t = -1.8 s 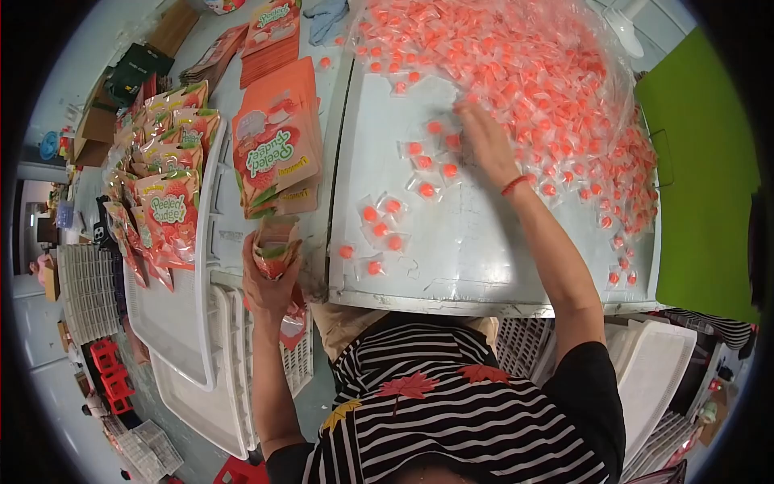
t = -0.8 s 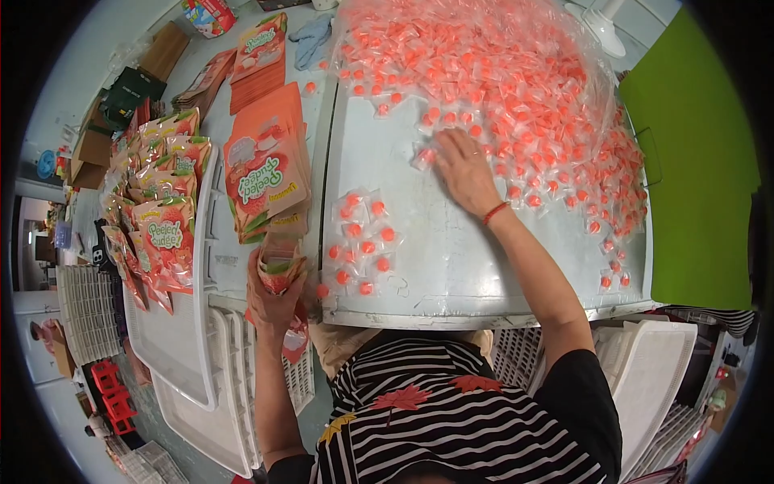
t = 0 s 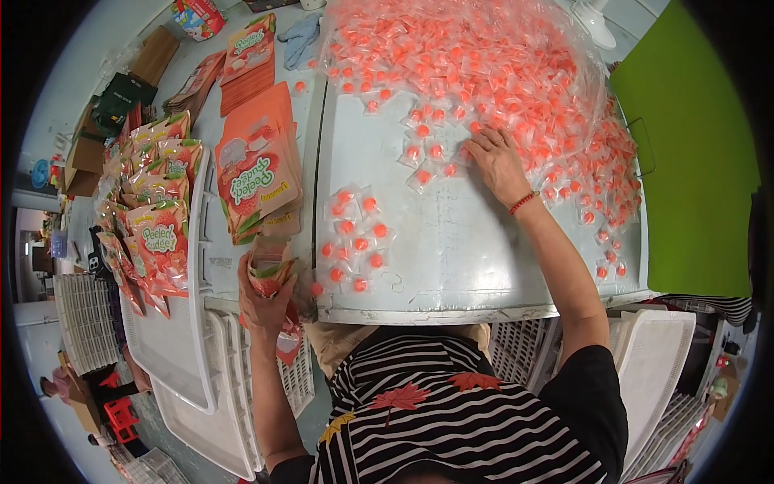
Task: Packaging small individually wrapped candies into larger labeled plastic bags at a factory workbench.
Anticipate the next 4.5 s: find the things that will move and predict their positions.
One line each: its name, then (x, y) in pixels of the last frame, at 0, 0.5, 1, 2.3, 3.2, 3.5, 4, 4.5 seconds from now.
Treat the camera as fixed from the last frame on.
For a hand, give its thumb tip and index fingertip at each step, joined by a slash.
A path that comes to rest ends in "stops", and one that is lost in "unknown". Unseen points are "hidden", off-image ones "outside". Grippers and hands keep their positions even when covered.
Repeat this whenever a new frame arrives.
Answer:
orange Peeled Fudge pouch: (271, 273) (269, 274) (266, 280) (304, 246) (285, 223) (245, 250) (285, 250) (307, 231)
handful of wrapped candies: (431, 160) (432, 165) (411, 179) (326, 209) hidden hidden hidden hidden
handful of wrapped candies: (351, 240) (351, 240) (351, 240) (351, 240) (351, 240) (352, 237) (366, 226) (336, 192)
left hand: (289, 279)/(244, 250) (289, 278)/(248, 252) (287, 283)/(245, 257) (350, 243)/(292, 202) (320, 225)/(256, 197) (283, 249)/(214, 235) (323, 250)/(262, 223) (345, 233)/(292, 200)
right hand: (479, 158)/(468, 142) (465, 172)/(453, 155) (396, 193)/(400, 163) (327, 189)/(325, 191) (305, 209)/(299, 187) (339, 298)/(326, 254) (357, 232)/(362, 228) (342, 164)/(323, 174)

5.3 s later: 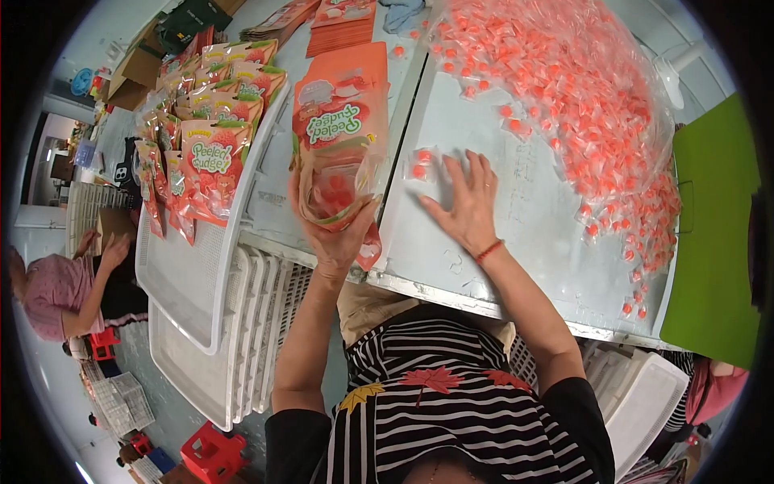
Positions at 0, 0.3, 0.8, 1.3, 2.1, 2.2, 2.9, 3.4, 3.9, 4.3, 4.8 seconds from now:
orange Peeled Fudge pouch: (336, 196) (364, 198) (380, 183) (421, 198) (410, 204) (411, 207) (416, 230) (405, 242) (344, 244) (195, 218) (157, 228)
left hand: (373, 200)/(299, 170) (400, 206)/(340, 159) (423, 198)/(371, 152) (426, 193)/(367, 122) (389, 162)/(399, 164) (385, 166)/(397, 166) (395, 180)/(406, 171) (413, 192)/(422, 184) (361, 184)/(367, 177) (314, 225)/(226, 197) (178, 235)/(160, 232)
right hand: (430, 195)/(447, 160) (414, 185)/(419, 178) (428, 118)/(420, 125) (419, 198)/(430, 180) (451, 208)/(454, 190) (455, 196)/(459, 177) (451, 208)/(473, 197) (454, 219)/(484, 209) (428, 228)/(443, 216) (242, 220)/(251, 211) (252, 239)/(252, 229)

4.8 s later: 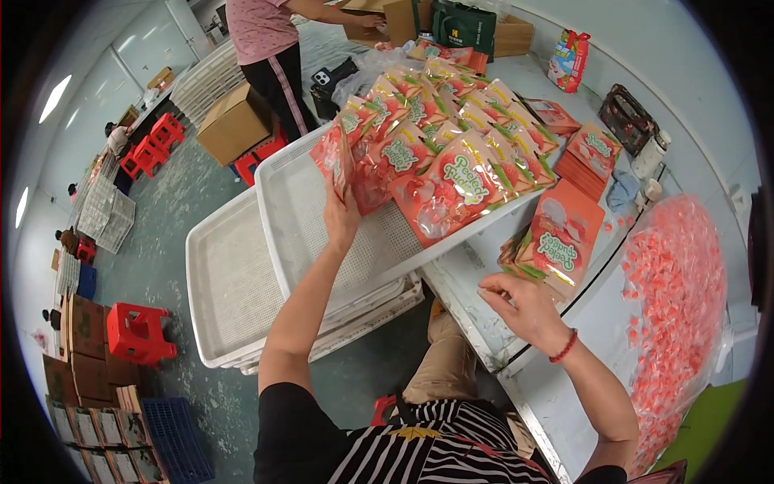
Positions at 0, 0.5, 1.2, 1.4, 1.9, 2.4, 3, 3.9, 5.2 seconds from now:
orange Peeled Fudge pouch: (342, 167) (377, 155) (397, 144) (397, 143) (397, 142) (402, 140) (399, 142) (394, 158) (394, 158)
orange Peeled Fudge pouch: (560, 240) (560, 240) (560, 240) (560, 240) (560, 240) (560, 240) (560, 240) (559, 239) (586, 294)
filled Peeled Fudge pouch: (450, 190) (446, 203) (464, 202) (461, 207) (454, 189) (457, 184) (456, 200) stops
left hand: (349, 191)/(333, 170) (372, 193)/(354, 165) (409, 192)/(373, 163) (411, 188)/(377, 160) (417, 174)/(373, 155) (421, 170)/(375, 159) (417, 167)/(364, 149) (529, 274)/(546, 261) (559, 319)/(566, 314)
right hand: (483, 292)/(482, 282) (430, 148)/(434, 145) (415, 205)/(419, 167) (461, 253)/(474, 209) (483, 181)/(490, 153) (452, 227)/(447, 194) (500, 358)/(503, 338) (523, 365)/(531, 349) (566, 353)/(569, 349)

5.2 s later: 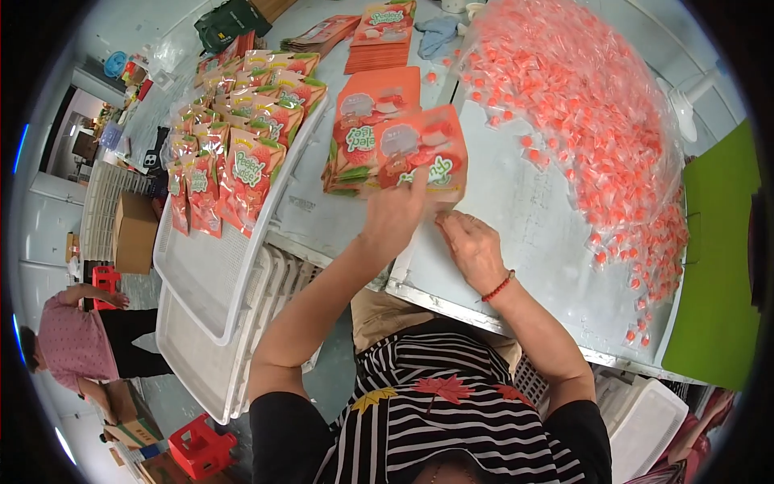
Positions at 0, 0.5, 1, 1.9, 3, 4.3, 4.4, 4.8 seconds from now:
orange Peeled Fudge pouch: (420, 155) (430, 170) (481, 204) (449, 225) (370, 244) (372, 230) stops
left hand: (411, 198)/(413, 188) (446, 206)/(450, 193) (506, 272)/(526, 226) (465, 256)/(482, 204) (389, 256)/(359, 204) (391, 247)/(358, 199) stops
right hand: (445, 225)/(442, 219) (467, 219)/(458, 228) (506, 206)/(483, 203) (498, 228)/(480, 222) (587, 195)/(573, 185) (537, 182)/(542, 168) (566, 180)/(558, 170) (594, 182)/(579, 176)

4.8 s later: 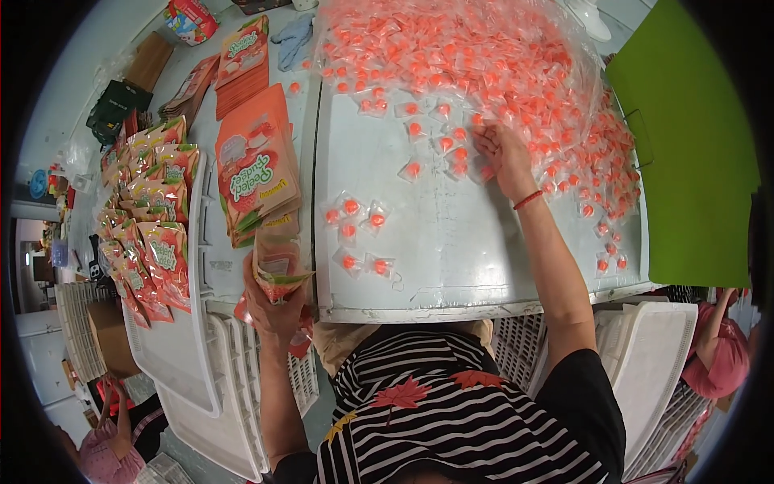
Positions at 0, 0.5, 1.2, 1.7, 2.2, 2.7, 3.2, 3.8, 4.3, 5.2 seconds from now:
orange Peeled Fudge pouch: (279, 273) (279, 273) (286, 273) (288, 274) (284, 274) (283, 275) (282, 276) (280, 276) (277, 276) (256, 299)
handful of wrapped candies: hidden hidden hidden hidden (446, 158) (437, 163) (420, 167) (420, 167) (420, 167) (412, 183)
right hand: (502, 123)/(484, 122) (456, 145)/(446, 136) (370, 216)/(361, 196) (463, 130)/(475, 114) (487, 146)/(482, 133) (460, 123)/(444, 117) (440, 98)/(413, 108) (487, 137)/(460, 135) (467, 123)/(467, 112) (411, 208)/(404, 165)

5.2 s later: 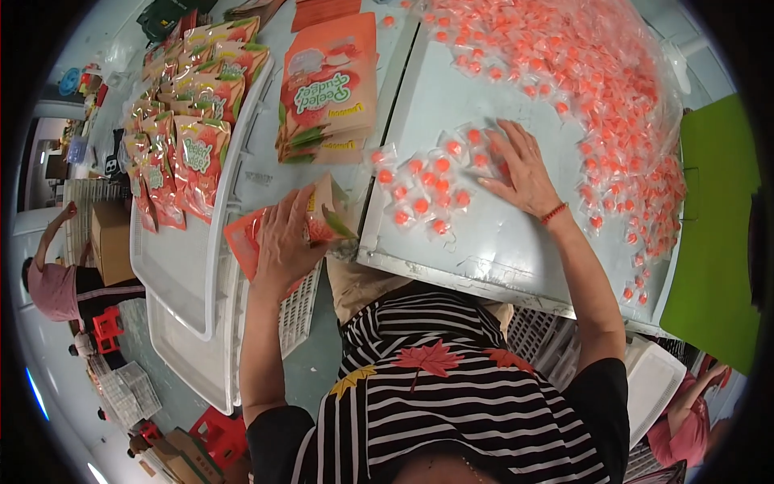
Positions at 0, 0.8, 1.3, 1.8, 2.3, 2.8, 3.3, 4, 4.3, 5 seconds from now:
orange Peeled Fudge pouch: (290, 224) (341, 201) (375, 188) (378, 185) (293, 176) (334, 191) (356, 178) (309, 190) (298, 202) (356, 177)
handful of wrapped candies: (421, 194) (421, 194) (421, 194) (421, 194) (416, 189) (421, 177) (404, 138) hidden hidden hidden
handful of wrapped candies: (484, 152) (482, 157) (429, 137) (433, 174) hidden hidden hidden hidden hidden hidden
few wrapped candies: hidden hidden hidden hidden hidden (477, 185) (477, 185) (476, 161) (431, 140) (458, 135)
left hand: (326, 239)/(310, 184) (378, 212)/(356, 155) (417, 200)/(391, 137) (420, 197)/(398, 140) (337, 181)/(261, 147) (366, 204)/(305, 160) (398, 194)/(354, 143) (359, 197)/(274, 168) (340, 212)/(261, 188) (389, 192)/(322, 146)
right hand: (481, 176)/(487, 132) (471, 155)/(478, 153) (446, 124)/(444, 134) (426, 179)/(426, 164) (390, 244)/(387, 195) (404, 177)/(409, 171) (425, 106)/(404, 124) (457, 213)/(480, 170) (398, 171)/(413, 125) (440, 130)/(449, 141)

